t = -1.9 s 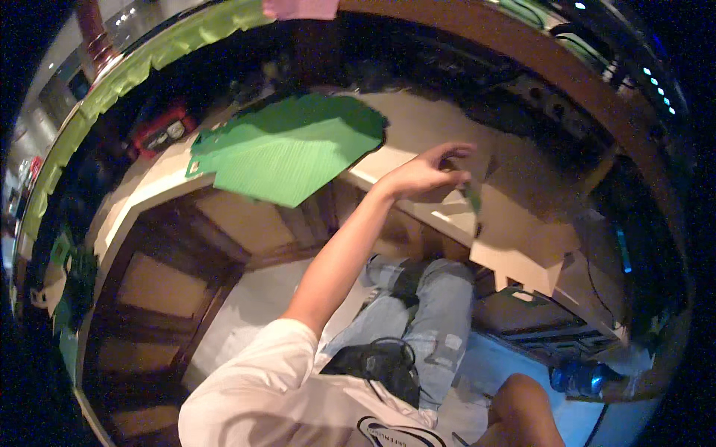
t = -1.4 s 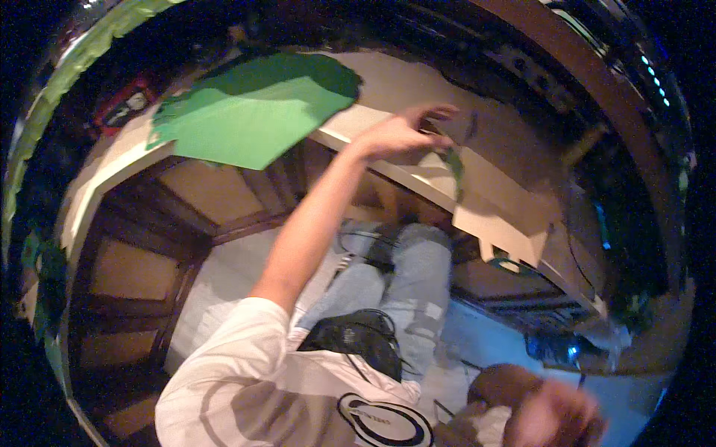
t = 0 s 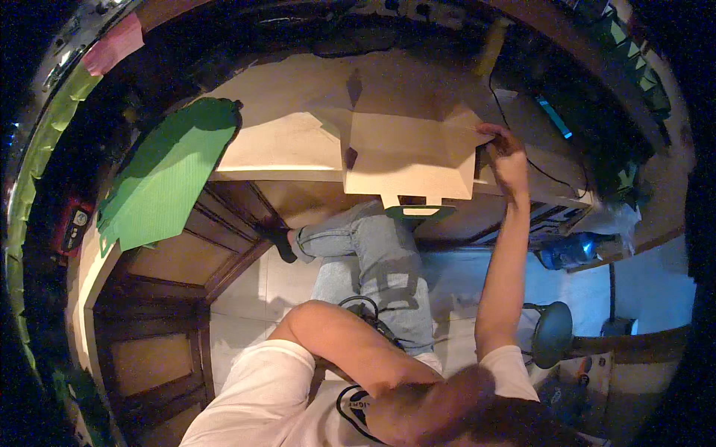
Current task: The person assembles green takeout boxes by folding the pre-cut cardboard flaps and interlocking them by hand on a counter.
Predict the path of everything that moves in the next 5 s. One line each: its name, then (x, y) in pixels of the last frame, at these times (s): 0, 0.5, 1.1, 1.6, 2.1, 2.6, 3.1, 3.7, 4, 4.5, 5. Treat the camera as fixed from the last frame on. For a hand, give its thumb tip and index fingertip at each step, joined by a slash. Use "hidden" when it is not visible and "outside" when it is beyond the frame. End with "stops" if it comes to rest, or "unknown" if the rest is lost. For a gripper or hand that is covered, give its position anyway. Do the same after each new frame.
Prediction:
green cardboard takeout box with handle: (408, 145) (385, 138) (375, 115) (386, 145) (388, 139) (390, 138) (390, 136) (372, 124) (367, 120) (368, 126) (365, 134)
left hand: (393, 402)/(439, 394) (280, 120)/(281, 85) (267, 112)/(266, 105) (301, 138)/(295, 118) (337, 147)/(326, 96) (333, 130)/(331, 119) (338, 178)/(335, 96) (333, 133)/(320, 109) (330, 131)/(318, 96) (336, 119)/(308, 81) (334, 118)/(319, 86)
right hand: (485, 146)/(479, 126) (473, 144)/(468, 126) (477, 142)/(477, 133) (459, 160)/(465, 133) (432, 161)/(441, 118) (434, 159)/(443, 121) (435, 162)/(441, 122) (410, 114)/(411, 106) (409, 94)/(432, 83) (391, 122)/(394, 104) (391, 130)/(415, 90)

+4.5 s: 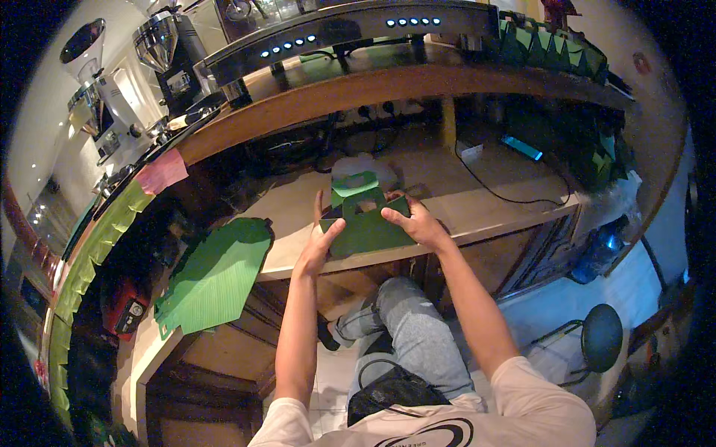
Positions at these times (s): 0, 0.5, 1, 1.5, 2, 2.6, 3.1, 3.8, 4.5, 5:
green cardboard takeout box with handle: (366, 221) (365, 228) (369, 229) (369, 223) (370, 224) (374, 228) (377, 231) stops
left hand: (340, 222)/(315, 196) (339, 221)/(324, 199) (341, 208)/(334, 197) (331, 202)/(335, 194) (335, 206)/(343, 194) (344, 205)/(350, 194) (345, 203)/(354, 200) (353, 192)/(356, 188) (351, 192)/(355, 194) (355, 199)/(359, 196)
right hand: (380, 213)/(381, 198) (381, 220)/(394, 182) (386, 215)/(391, 189) (385, 214)/(394, 164) (382, 209)/(369, 172) (387, 210)/(382, 189) (391, 222)/(390, 196) (398, 223)/(390, 206) (401, 203)/(394, 192) (401, 201)/(394, 193)

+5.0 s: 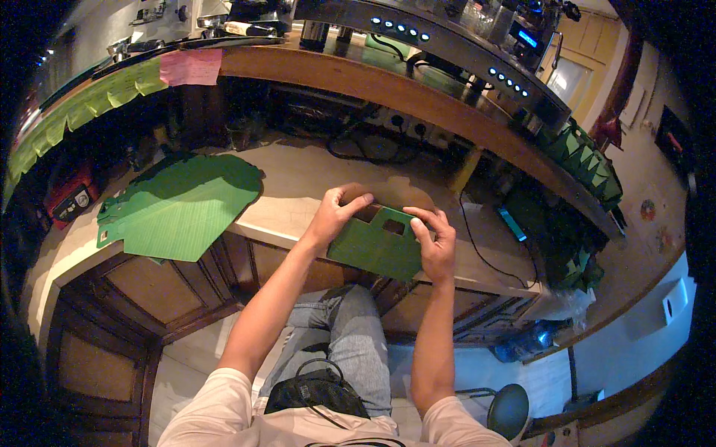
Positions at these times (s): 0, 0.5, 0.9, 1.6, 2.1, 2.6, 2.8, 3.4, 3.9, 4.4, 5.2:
left hand: (370, 197)/(371, 195) (370, 199)/(371, 194) (372, 204)/(374, 194) (376, 199)/(367, 191) (376, 200)/(370, 194) (375, 205)/(371, 195) (379, 208)/(378, 197) (376, 214)/(377, 203) (372, 214)/(369, 197) (353, 214)/(361, 208) (362, 223)/(352, 208)
right hand: (413, 221)/(409, 210) (409, 223)/(404, 211) (413, 222)/(411, 210) (409, 223)/(413, 214) (407, 219)/(412, 211) (412, 215)/(442, 200) (413, 217)/(427, 206) (402, 221)/(405, 214) (397, 220)/(404, 213) (397, 226)/(401, 221) (401, 232)/(405, 222)

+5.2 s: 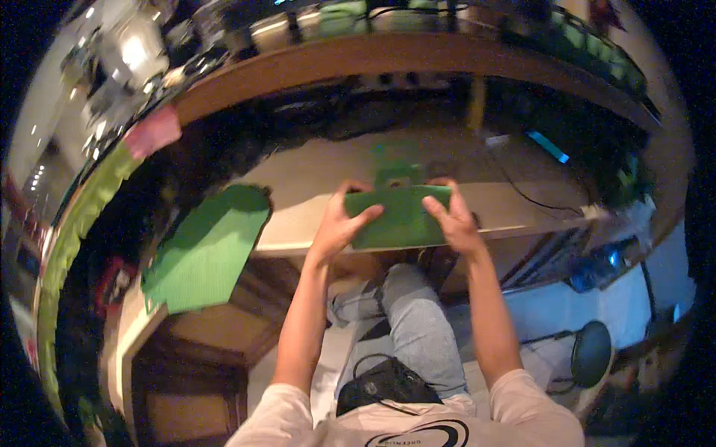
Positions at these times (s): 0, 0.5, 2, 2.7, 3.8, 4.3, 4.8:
green cardboard takeout box with handle: (397, 213) (394, 215) (403, 235) (292, 331) (100, 429) stops
flat green and brown pre-cut cardboard sheet: (209, 250) (209, 250) (209, 250) (209, 250) (209, 250) (209, 250) (203, 229)
left hand: (381, 205)/(367, 192) (392, 195)/(378, 186) (352, 200)/(369, 181) (277, 333)/(286, 311) (141, 323)/(112, 306) (246, 282)/(226, 241) (182, 260)/(179, 257)
right hand: (428, 199)/(430, 186) (442, 188)/(440, 177) (419, 228)/(433, 161) (339, 302)/(331, 281) (399, 232)/(386, 212) (439, 213)/(440, 191) (434, 217)/(436, 201)

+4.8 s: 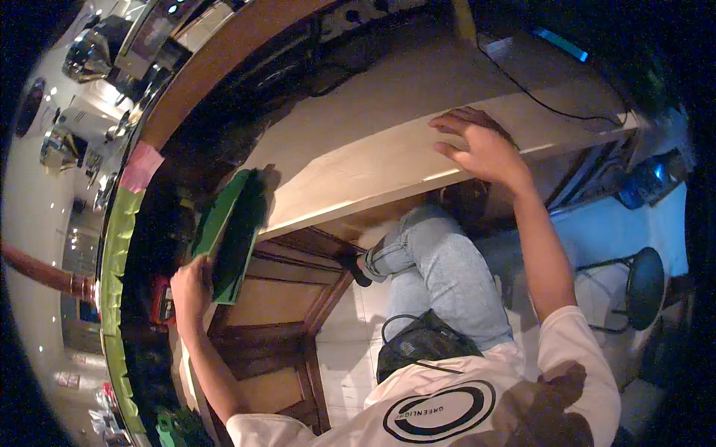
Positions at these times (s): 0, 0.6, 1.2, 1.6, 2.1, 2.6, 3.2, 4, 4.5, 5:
flat green and brown pre-cut cardboard sheet: (220, 227) (225, 234) (193, 225) (238, 169) (388, 171) (390, 154) (390, 142) (385, 137) stops
left hand: (207, 264)/(205, 261) (237, 277)/(226, 262) (164, 272)/(162, 262) (162, 278)/(174, 286) (352, 232)/(353, 219) (368, 243)/(359, 225) (358, 186)/(352, 180) (466, 202)/(433, 160) (390, 211)/(364, 178) (392, 219)/(363, 179)
right hand: (438, 149)/(438, 130) (442, 150)/(438, 126) (447, 148)/(444, 128) (458, 158)/(448, 145) (542, 204)/(540, 175) (459, 187)/(442, 166) (453, 163)/(451, 148) (450, 154)/(445, 140) (398, 220)/(381, 186) (477, 186)/(475, 145)

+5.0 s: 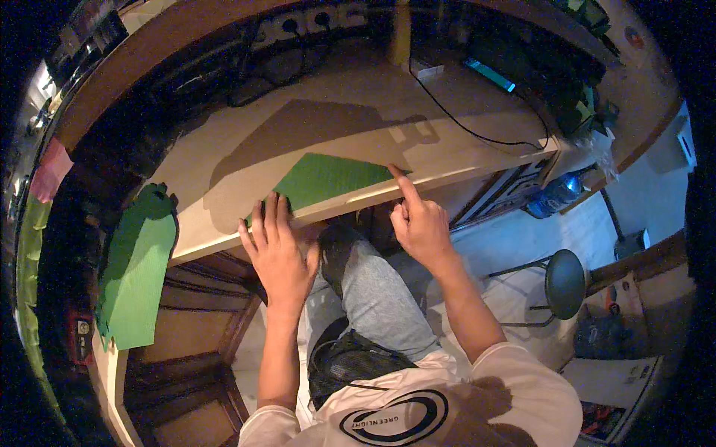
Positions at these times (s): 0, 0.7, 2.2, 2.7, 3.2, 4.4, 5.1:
left hand: (310, 241)/(281, 199) (287, 247)/(264, 206) (336, 236)/(329, 185) (277, 257)/(252, 217) (278, 258)/(253, 218) (279, 259)/(254, 218) (339, 234)/(319, 190)
right hand: (397, 207)/(398, 167) (392, 208)/(384, 167) (390, 208)/(385, 168) (329, 234)/(323, 189) (404, 204)/(401, 169) (321, 245)/(306, 204) (400, 209)/(395, 171)

